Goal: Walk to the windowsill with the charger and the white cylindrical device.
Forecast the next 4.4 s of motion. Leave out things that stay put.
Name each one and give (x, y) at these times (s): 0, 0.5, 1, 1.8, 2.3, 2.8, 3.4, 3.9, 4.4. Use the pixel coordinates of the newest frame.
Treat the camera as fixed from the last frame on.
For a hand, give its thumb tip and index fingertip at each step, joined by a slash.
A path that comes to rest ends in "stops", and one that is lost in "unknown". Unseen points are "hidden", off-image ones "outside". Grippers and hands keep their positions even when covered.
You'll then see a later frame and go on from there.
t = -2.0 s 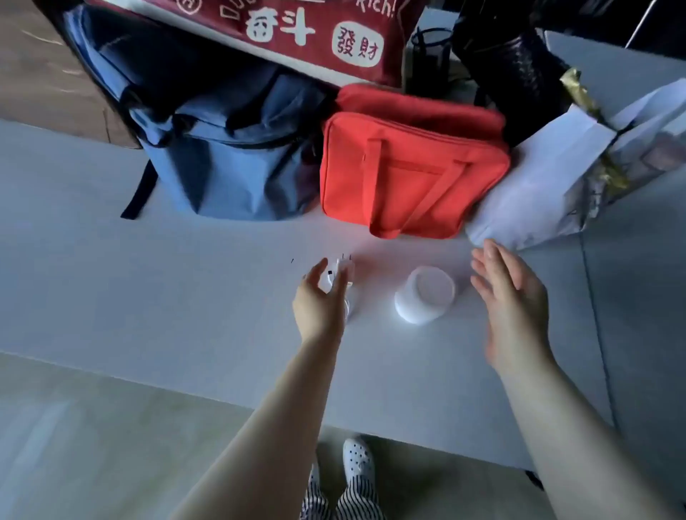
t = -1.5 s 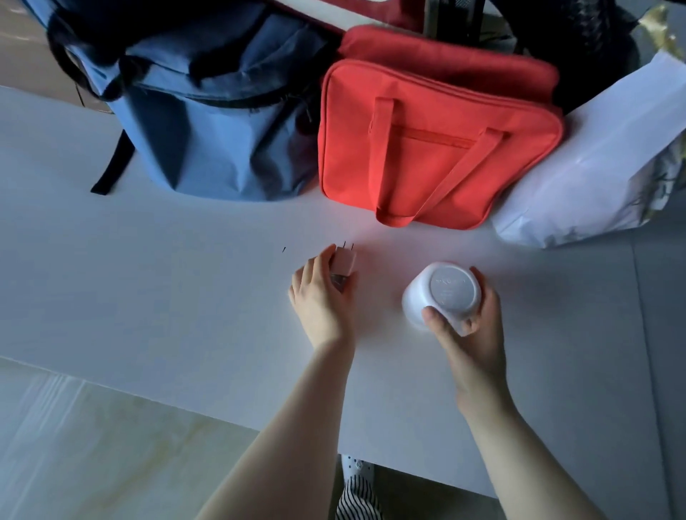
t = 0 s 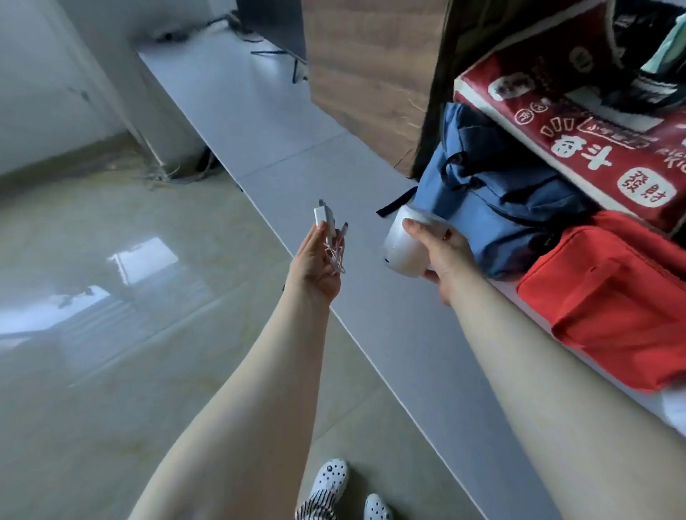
white charger with cable: (329, 232) (193, 272) (110, 270) (8, 190) outside outside outside outside outside
white cylindrical device: (413, 241) (284, 252) (187, 238) (72, 163) (36, 123) outside outside outside outside
left hand: (326, 224)/(330, 219) (188, 266)/(190, 261) (100, 264)/(107, 262) (3, 184)/(2, 184) outside outside outside outside outside
right hand: (408, 220)/(427, 218) (271, 231)/(291, 229) (164, 220)/(194, 219) (55, 149)/(87, 154) (18, 109)/(47, 119) outside/(5, 89) outside outside outside

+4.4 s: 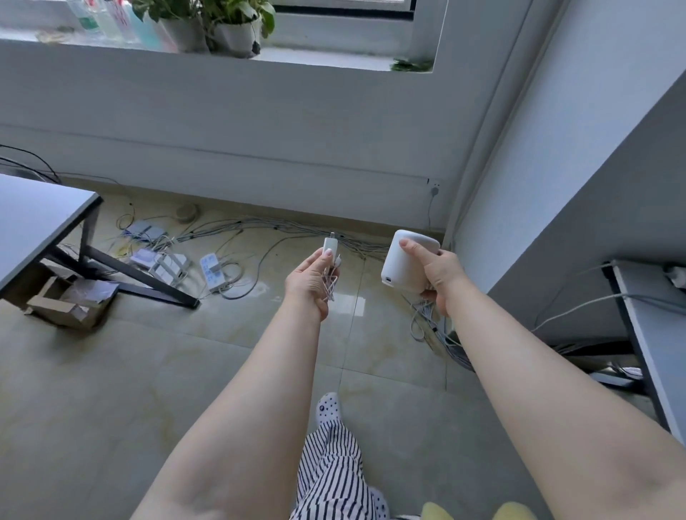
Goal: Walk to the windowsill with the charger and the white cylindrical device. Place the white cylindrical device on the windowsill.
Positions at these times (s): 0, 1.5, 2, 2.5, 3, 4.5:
white charger with cable: (331, 257) (305, 73) (303, 47) (298, 32) (301, 37) (304, 28)
white cylindrical device: (409, 261) (349, 81) (340, 55) (336, 38) (340, 40) (333, 19)
left hand: (334, 254)/(326, 252) (306, 69)/(303, 69) (304, 42)/(301, 43) (299, 28)/(297, 31) (303, 32)/(302, 38) (301, 24)/(310, 25)
right hand: (403, 239)/(415, 249) (341, 58)/(349, 75) (333, 36)/(340, 49) (328, 22)/(341, 30) (329, 36)/(344, 29) (307, 29)/(305, 32)

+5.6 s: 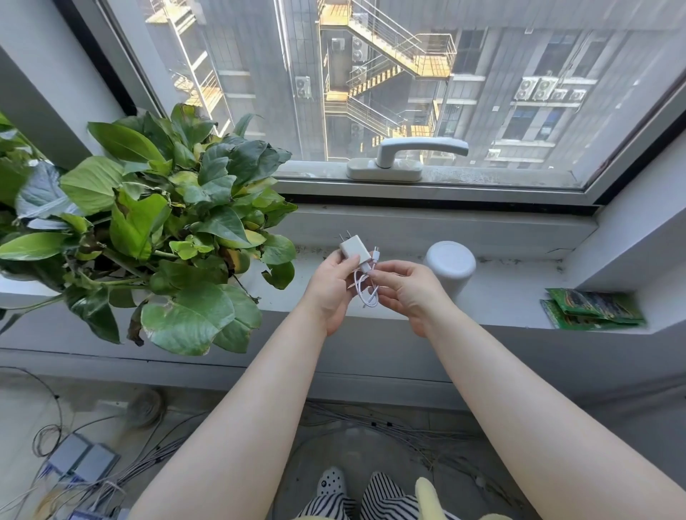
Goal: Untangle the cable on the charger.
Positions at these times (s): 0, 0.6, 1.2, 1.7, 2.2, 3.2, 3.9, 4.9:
white charger with cable: (359, 261) (364, 261) (354, 251) (344, 240) (346, 242) (350, 233) (345, 231) (339, 237)
left hand: (358, 255)/(368, 248) (371, 263)/(369, 252) (364, 251)/(363, 239) (350, 239)/(350, 227) (357, 238)/(358, 229) (354, 225)/(363, 216) (349, 225)/(354, 221) (337, 230)/(346, 234)
right hand: (365, 273)/(367, 271) (382, 257)/(386, 257) (375, 274)/(372, 258) (386, 279)/(378, 278) (372, 262)/(370, 269) (370, 266)/(372, 264) (383, 260)/(394, 252) (374, 263)/(379, 273)

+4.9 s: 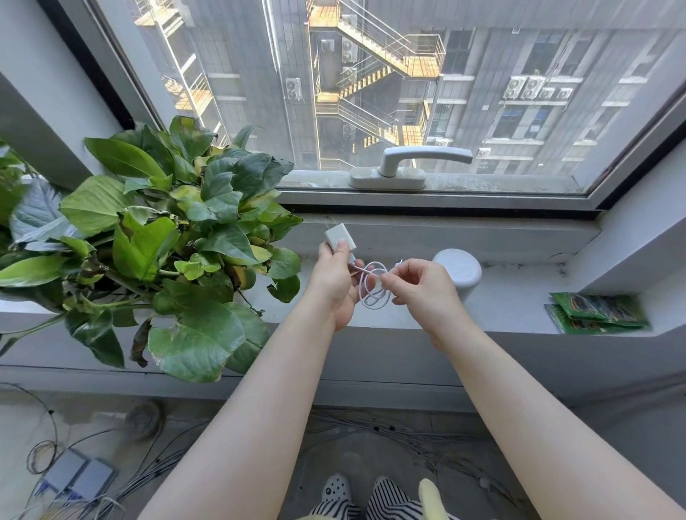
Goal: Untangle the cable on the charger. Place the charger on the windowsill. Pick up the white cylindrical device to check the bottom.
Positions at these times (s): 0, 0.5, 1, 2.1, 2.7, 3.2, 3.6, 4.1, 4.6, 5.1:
white charger with cable: (349, 253) (355, 250) (361, 249) (364, 279) (365, 283) (385, 272) stops
left hand: (343, 241)/(351, 245) (350, 239)/(358, 238) (357, 239)/(372, 234) (362, 276)/(354, 278) (364, 278)/(351, 288) (389, 259)/(376, 261) (448, 255)/(430, 247) (457, 282)/(447, 254) (458, 244)/(444, 260) (458, 259)/(436, 271)
right hand: (381, 275)/(387, 284) (398, 271)/(400, 265) (383, 287)/(377, 285) (391, 288)/(385, 288) (386, 289)/(389, 289) (409, 281)/(421, 268) (479, 264)/(476, 254) (459, 291)/(458, 255) (463, 269)/(449, 260) (460, 263)/(442, 273)

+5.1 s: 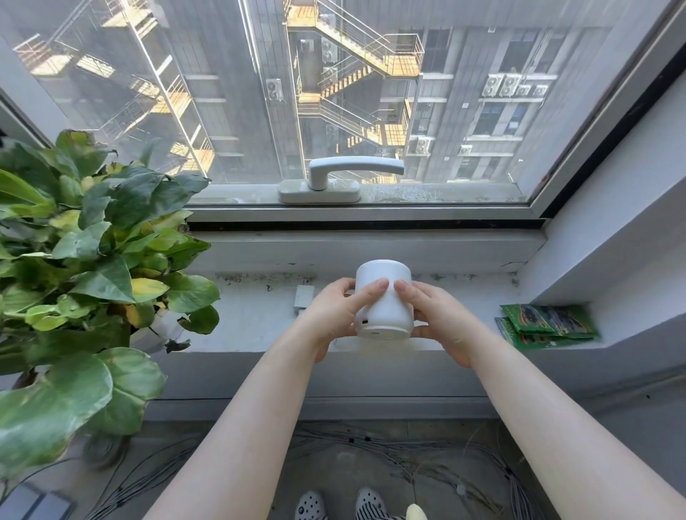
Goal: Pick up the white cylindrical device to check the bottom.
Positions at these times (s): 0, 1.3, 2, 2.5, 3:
left hand: (388, 280)/(375, 289) (378, 276)/(377, 293) (373, 281)/(366, 298) (371, 282)/(363, 299) (368, 277)/(359, 293)
right hand: (391, 284)/(379, 293) (400, 286)/(391, 278) (386, 286)/(376, 290) (384, 285)/(374, 290) (386, 280)/(378, 283)

